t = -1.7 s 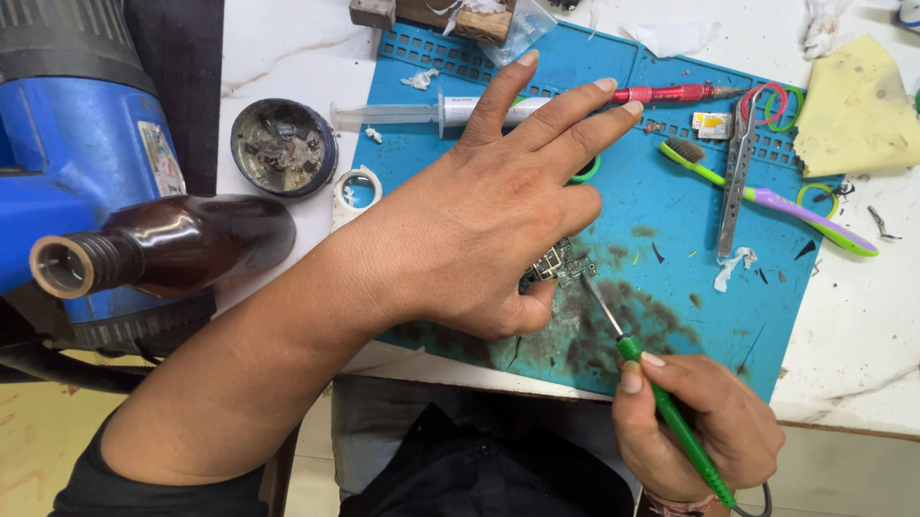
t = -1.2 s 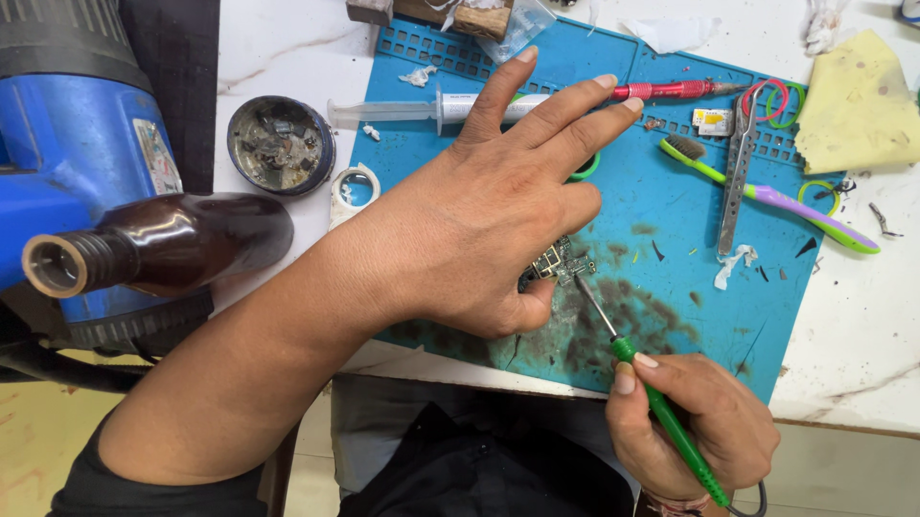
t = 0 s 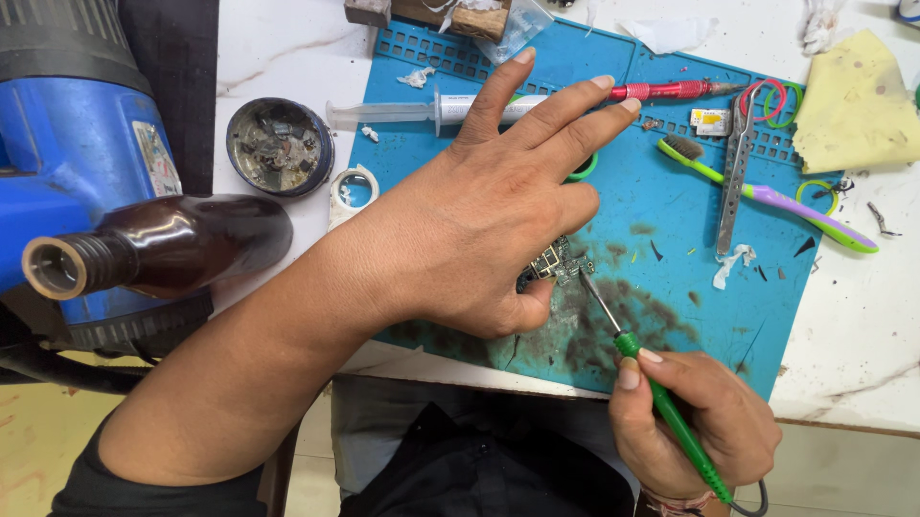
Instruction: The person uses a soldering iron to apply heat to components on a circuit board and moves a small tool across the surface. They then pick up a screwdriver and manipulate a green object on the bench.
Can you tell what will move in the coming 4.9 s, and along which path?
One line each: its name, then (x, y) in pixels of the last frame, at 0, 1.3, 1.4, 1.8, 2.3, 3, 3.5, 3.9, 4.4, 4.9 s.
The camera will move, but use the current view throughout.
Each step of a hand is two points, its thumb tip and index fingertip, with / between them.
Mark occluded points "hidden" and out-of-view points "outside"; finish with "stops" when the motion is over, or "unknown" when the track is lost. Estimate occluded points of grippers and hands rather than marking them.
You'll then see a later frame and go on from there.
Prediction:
green-handled soldering iron: (657, 391) (658, 390) (649, 393) (695, 390) (658, 391) (655, 390) (655, 390) (660, 388) stops
right hand: (635, 358)/(655, 351) (639, 356)/(659, 353) (633, 354)/(650, 350) (676, 366)/(697, 370) (642, 359)/(659, 356) (637, 359)/(651, 353) (638, 358)/(655, 355) (642, 356)/(659, 350) stops

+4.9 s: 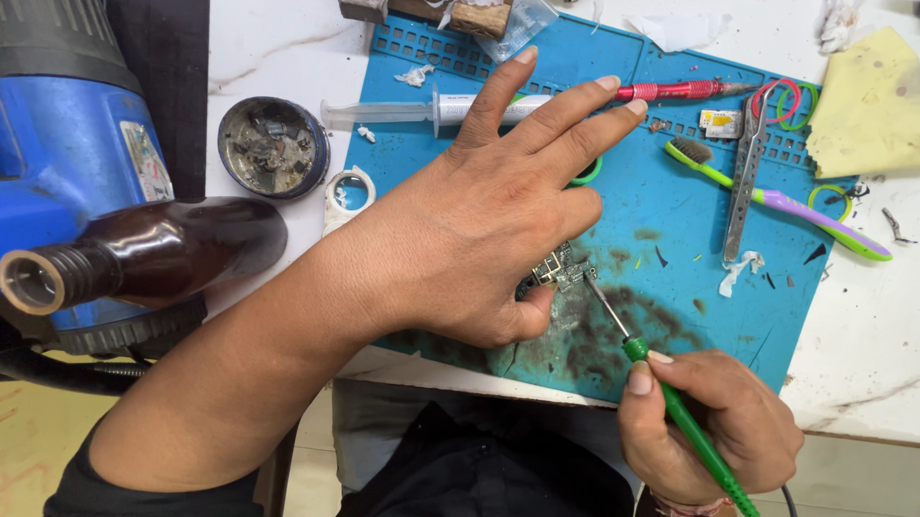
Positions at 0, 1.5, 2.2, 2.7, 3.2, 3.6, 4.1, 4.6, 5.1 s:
green-handled soldering iron: (668, 395) (655, 400) (659, 400) (650, 403) (670, 404) (670, 406) (661, 401) stops

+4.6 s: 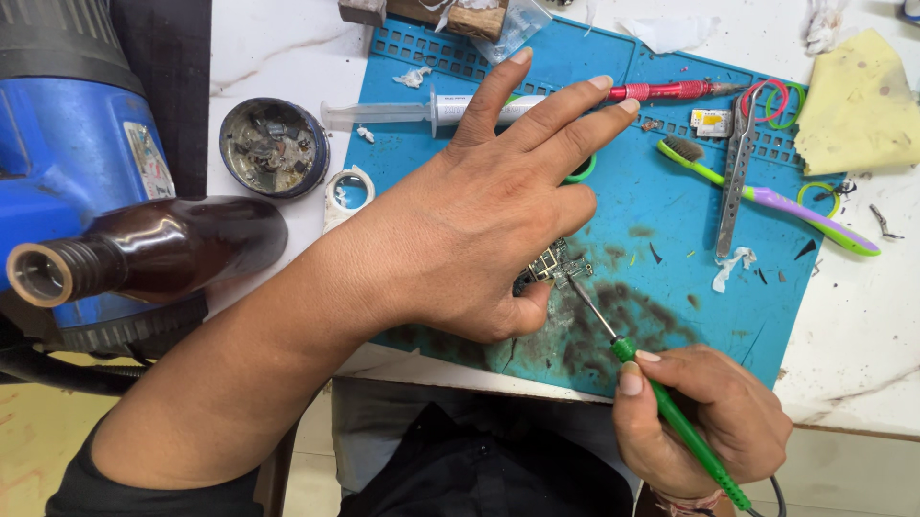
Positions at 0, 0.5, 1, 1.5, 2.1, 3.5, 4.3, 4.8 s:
right hand: (638, 358)/(656, 352) (636, 359)/(657, 353) (642, 357)/(658, 352) (645, 354)/(664, 353) (641, 358)/(663, 353) (636, 367)/(635, 349) (637, 375)/(656, 363) (632, 359)/(646, 358)

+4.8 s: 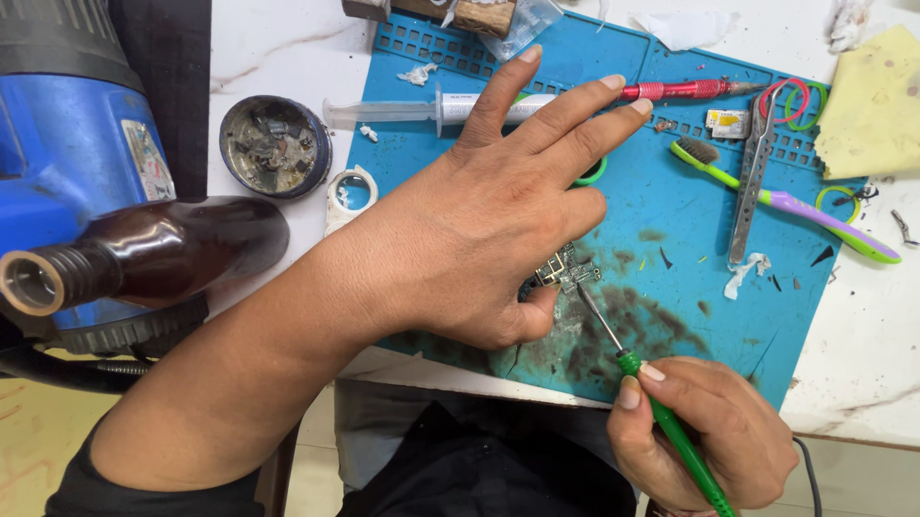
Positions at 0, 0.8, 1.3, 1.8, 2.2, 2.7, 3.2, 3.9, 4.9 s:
right hand: (642, 367)/(657, 367) (639, 365)/(652, 364) (640, 367)/(653, 366) (631, 367)/(647, 366) (633, 366)/(646, 366) (633, 371)/(648, 368) (632, 373)/(648, 370) (635, 366)/(651, 363) (626, 383)/(643, 377)

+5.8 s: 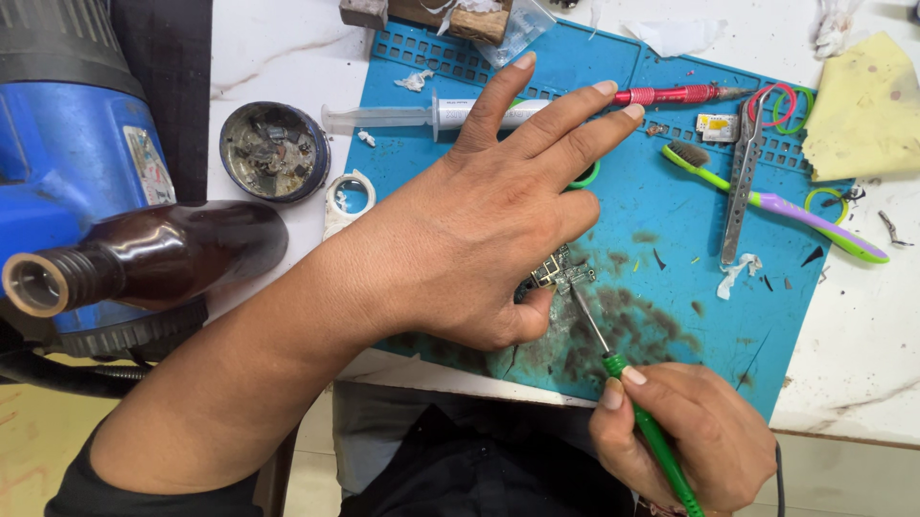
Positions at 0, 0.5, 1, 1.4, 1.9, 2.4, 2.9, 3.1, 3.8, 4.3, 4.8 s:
right hand: (622, 380)/(641, 376) (625, 370)/(641, 366) (631, 362)/(649, 356) (621, 377)/(639, 374) (622, 373)/(639, 371) (633, 366)/(650, 360) (634, 365)/(651, 360) (631, 366)/(650, 362) (630, 367)/(648, 362) stops

